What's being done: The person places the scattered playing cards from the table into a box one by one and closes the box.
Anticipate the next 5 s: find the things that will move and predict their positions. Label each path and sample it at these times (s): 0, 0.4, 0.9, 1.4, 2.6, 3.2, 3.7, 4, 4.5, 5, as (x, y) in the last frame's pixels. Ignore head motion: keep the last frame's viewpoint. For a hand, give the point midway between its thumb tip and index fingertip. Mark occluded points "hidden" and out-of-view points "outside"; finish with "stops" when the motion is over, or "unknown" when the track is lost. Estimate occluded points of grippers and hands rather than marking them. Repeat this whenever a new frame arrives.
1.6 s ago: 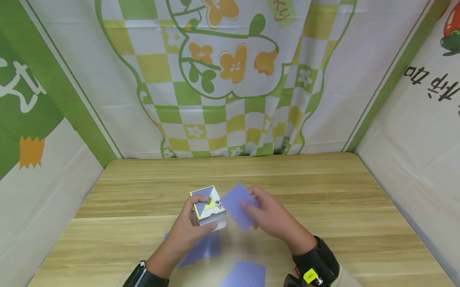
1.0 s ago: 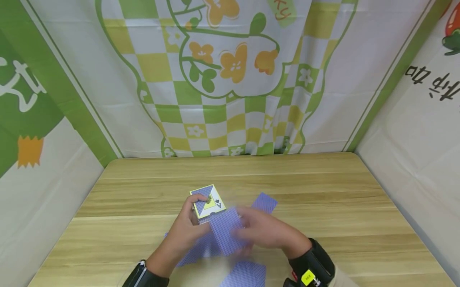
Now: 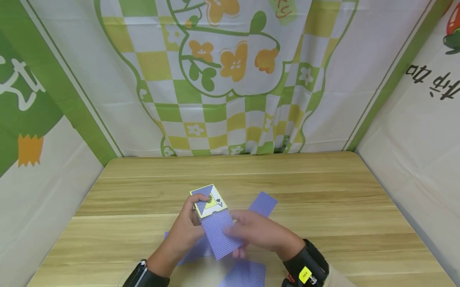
blue-backed playing card: (221, 234) (218, 227) (216, 222) (216, 219) hidden hidden hidden hidden hidden hidden
right hand: (217, 229) (216, 225) (215, 223) (217, 222) (219, 211) (220, 226) (224, 238) (223, 264) (221, 279) (218, 282)

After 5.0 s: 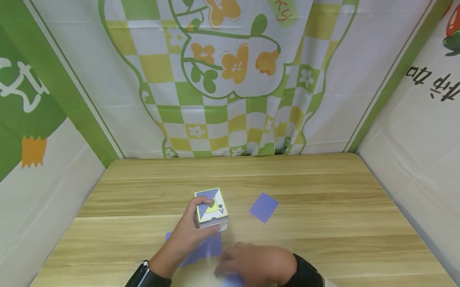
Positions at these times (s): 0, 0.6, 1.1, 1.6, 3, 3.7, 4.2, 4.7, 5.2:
blue-backed playing card: (236, 281) (233, 284) (231, 284) (230, 284) (245, 250) (243, 249) (240, 241) (243, 227) (246, 242)
blue-backed playing card: hidden hidden hidden hidden (261, 268) (260, 267) (260, 260) (259, 253) (259, 253)
right hand: (219, 282) (215, 284) outside (215, 285) (236, 251) (233, 247) (234, 241) (237, 226) (238, 239)

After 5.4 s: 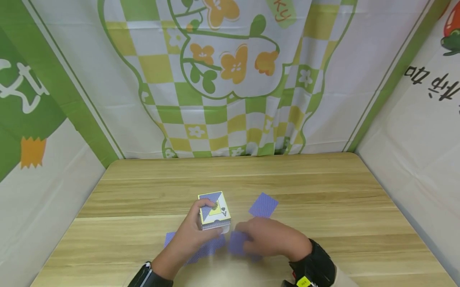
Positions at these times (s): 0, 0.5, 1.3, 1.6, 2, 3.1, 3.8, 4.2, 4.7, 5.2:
blue-backed playing card: (244, 244) (235, 248) (228, 237) (223, 235) (219, 228) hidden hidden hidden hidden hidden
right hand: (237, 241) (228, 241) (222, 227) (219, 225) (218, 221) (221, 207) (223, 211) (230, 218) (240, 243) (251, 254)

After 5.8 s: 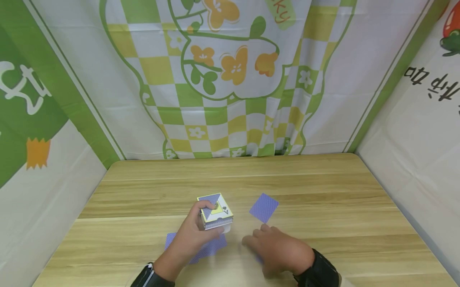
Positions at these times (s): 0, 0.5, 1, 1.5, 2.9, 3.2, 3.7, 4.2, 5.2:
blue-backed playing card: (260, 256) (266, 257) (271, 260) (270, 257) (269, 253) (268, 250) (267, 239) (270, 241) (263, 242)
right hand: (250, 254) (250, 254) (253, 251) (258, 246) (255, 251) (252, 244) (254, 235) (262, 238) (255, 241)

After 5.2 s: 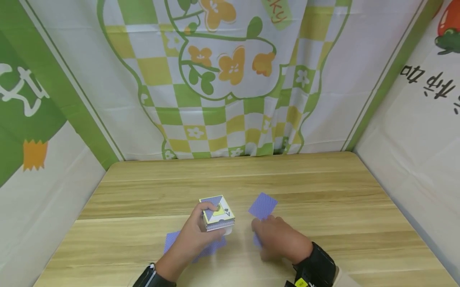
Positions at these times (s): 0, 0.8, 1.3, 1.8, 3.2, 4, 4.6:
blue-backed playing card: (262, 240) (261, 239) (262, 239) (265, 248) (258, 233) (236, 259) (234, 242)
right hand: (254, 240) (254, 237) (255, 238) (257, 243) (252, 234) (227, 253) (228, 235)

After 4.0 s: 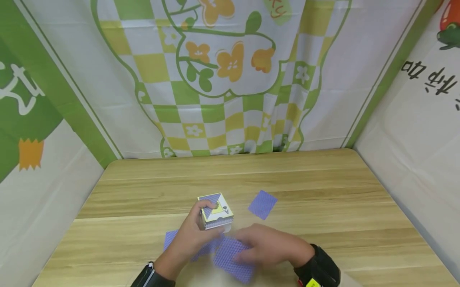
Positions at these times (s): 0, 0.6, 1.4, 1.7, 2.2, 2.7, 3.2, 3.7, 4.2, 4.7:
blue-backed playing card: (236, 258) (233, 241) (225, 236) (220, 228) hidden hidden hidden hidden hidden hidden
blue-backed playing card: (262, 205) (262, 205) (262, 205) (262, 205) (262, 205) (262, 205) (262, 205) (261, 204) (259, 206) (252, 219)
right hand: (226, 252) (227, 234) (223, 228) (225, 226) (227, 214) (225, 214) (228, 220) (255, 198) (251, 203) (247, 215)

